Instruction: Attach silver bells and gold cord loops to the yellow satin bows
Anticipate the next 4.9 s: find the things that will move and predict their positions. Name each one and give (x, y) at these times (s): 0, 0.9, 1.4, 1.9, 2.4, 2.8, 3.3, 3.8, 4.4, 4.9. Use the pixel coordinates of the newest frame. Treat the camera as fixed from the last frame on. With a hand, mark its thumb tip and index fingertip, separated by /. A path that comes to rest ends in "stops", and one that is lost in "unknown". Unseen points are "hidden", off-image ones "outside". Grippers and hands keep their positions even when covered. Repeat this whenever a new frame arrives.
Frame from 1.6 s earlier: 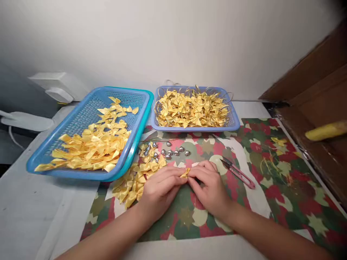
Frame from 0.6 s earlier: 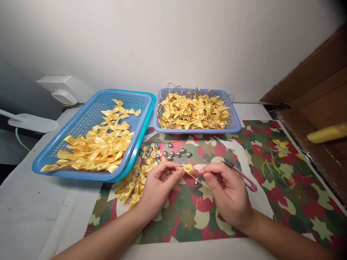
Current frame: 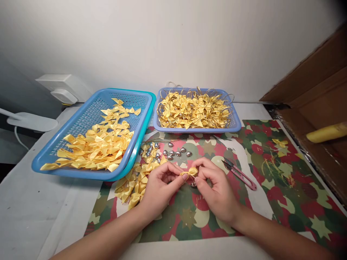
yellow satin bow: (191, 173) (189, 174) (189, 179) (187, 176) (189, 176) (196, 183) (198, 181) (186, 181) (202, 193) (233, 215)
sewing needle with thread: hidden hidden hidden hidden hidden (193, 172) (221, 146) hidden hidden hidden
left hand: (188, 175)/(182, 178) (189, 177)/(183, 180) (188, 181)/(185, 187) (186, 178)/(182, 182) (185, 178)/(182, 183) (186, 188)/(189, 197) (196, 183)/(192, 180) (190, 173)/(189, 178) (194, 197)/(200, 189) (226, 227)/(223, 176)
right hand: (197, 178)/(207, 190) (196, 180)/(205, 191) (193, 177)/(201, 188) (191, 182)/(196, 181) (185, 181)/(188, 174) (200, 165)/(198, 174) (224, 144)/(221, 152) (194, 181)/(190, 183) (207, 152)/(198, 149) (231, 162)/(214, 159)

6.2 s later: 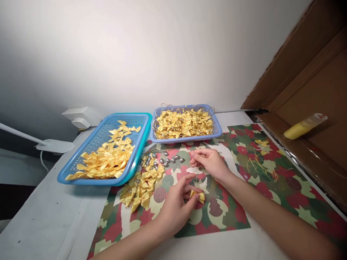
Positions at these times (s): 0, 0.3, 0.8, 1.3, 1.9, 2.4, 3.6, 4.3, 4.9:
small silver bell: (182, 160) (182, 160) (185, 164) (189, 169) (183, 168) hidden hidden hidden hidden
gold cord loop: hidden hidden hidden hidden hidden hidden hidden (166, 152) (185, 163)
sewing needle with thread: hidden hidden hidden (189, 153) (187, 162) hidden hidden hidden hidden
left hand: (202, 192)/(198, 177) (196, 193)/(197, 178) (182, 170)/(185, 163) (188, 169)/(190, 175) (183, 170)/(184, 168) (195, 192)/(193, 184) (193, 200)/(193, 204) (183, 183)/(187, 181) (179, 167)/(179, 167)
right hand: (189, 152)/(189, 157) (190, 155)/(190, 158) (190, 158)/(189, 156) (192, 156)/(190, 156) (193, 160)/(192, 161) (195, 155)/(193, 159) (170, 150)/(169, 151) (172, 149)/(174, 150) (193, 165)/(193, 165)

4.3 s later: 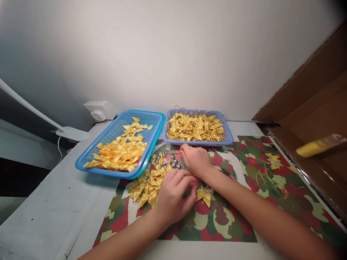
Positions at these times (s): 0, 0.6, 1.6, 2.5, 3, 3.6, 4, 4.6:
gold cord loop: (176, 153) (195, 166) (196, 169) (196, 164) (194, 158) (200, 168) (198, 169) (198, 172)
left hand: (193, 185)/(197, 183) (189, 169)/(188, 169) (193, 172)/(191, 168) (191, 166)/(188, 175) (194, 162)/(193, 166) (198, 168)/(198, 168) stops
right hand: (182, 151)/(183, 152) (203, 169)/(202, 169) (207, 164)/(205, 169) (207, 162)/(203, 165) (204, 161)/(199, 160) (200, 161)/(202, 162) (202, 160)/(205, 164) (199, 163)/(204, 166)

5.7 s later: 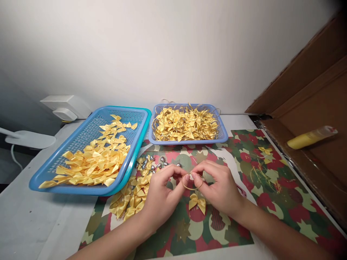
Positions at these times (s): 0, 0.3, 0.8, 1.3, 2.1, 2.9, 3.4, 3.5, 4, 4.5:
yellow satin bow: (197, 203) (197, 203) (201, 201) (200, 196) (200, 188) (198, 186) (198, 189) (198, 189) (199, 192) (195, 188)
gold cord loop: (192, 183) (197, 173) (200, 188) (205, 202) (208, 201) (198, 196) (201, 184) (201, 184) (200, 188) hidden
left hand: (190, 176)/(189, 182) (194, 195)/(193, 188) (195, 201)/(194, 195) (193, 196)/(194, 198) (204, 189)/(199, 190) (203, 191)/(199, 189) (200, 195)/(198, 196) (199, 196)/(198, 198) (197, 198)/(199, 203) (193, 188)/(194, 192)
right hand: (194, 173)/(193, 180) (202, 165)/(201, 171) (206, 181)/(204, 188) (208, 193)/(209, 201) (207, 186)/(207, 193) (206, 186)/(205, 193) (206, 190)/(199, 180) (205, 187)/(202, 185) (203, 187)/(200, 194) (228, 194)/(224, 205)

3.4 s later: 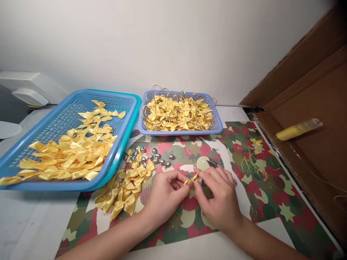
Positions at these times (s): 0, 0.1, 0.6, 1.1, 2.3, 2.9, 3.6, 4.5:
yellow satin bow: (191, 181) (191, 181) (191, 184) (188, 180) (189, 153) (185, 159) (190, 164) (183, 159)
small silver bell: hidden hidden hidden hidden hidden hidden (189, 171) (183, 164)
gold cord loop: (194, 176) (194, 176) (193, 179) hidden (179, 143) (175, 155) (178, 158) (174, 150)
sewing needle with thread: hidden hidden hidden (204, 185) hidden hidden hidden (194, 160)
left hand: (192, 186)/(190, 187) (192, 187)/(190, 189) (189, 189)/(191, 193) (186, 179)/(186, 183) (191, 150)/(181, 155) (185, 158)/(177, 162) (191, 166)/(184, 169) (183, 156)/(174, 166)
right hand: (199, 181)/(192, 171) (198, 178)/(195, 176) (196, 178)/(193, 184) (223, 186)/(218, 197) (197, 174)/(192, 178) (200, 149)/(197, 153) (196, 151)/(193, 154) (200, 163)/(194, 166)

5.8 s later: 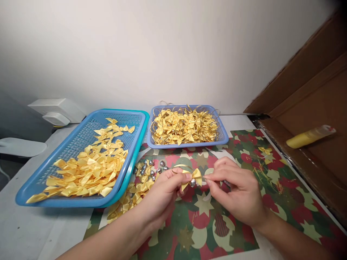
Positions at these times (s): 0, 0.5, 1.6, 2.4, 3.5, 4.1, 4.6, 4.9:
small silver bell: (193, 183) (193, 185) (195, 188) (191, 184) (191, 187) (191, 189) (191, 190) (190, 187)
gold cord loop: (182, 168) (181, 171) (182, 178) (180, 171) (178, 174) (180, 177) (179, 173) (178, 170)
left hand: (194, 175)/(184, 185) (195, 179)/(188, 186) (196, 181)/(187, 185) (191, 176)/(184, 186) (192, 179)/(183, 186) (194, 183)/(183, 185) (193, 183)/(180, 190) (192, 179)/(179, 188)

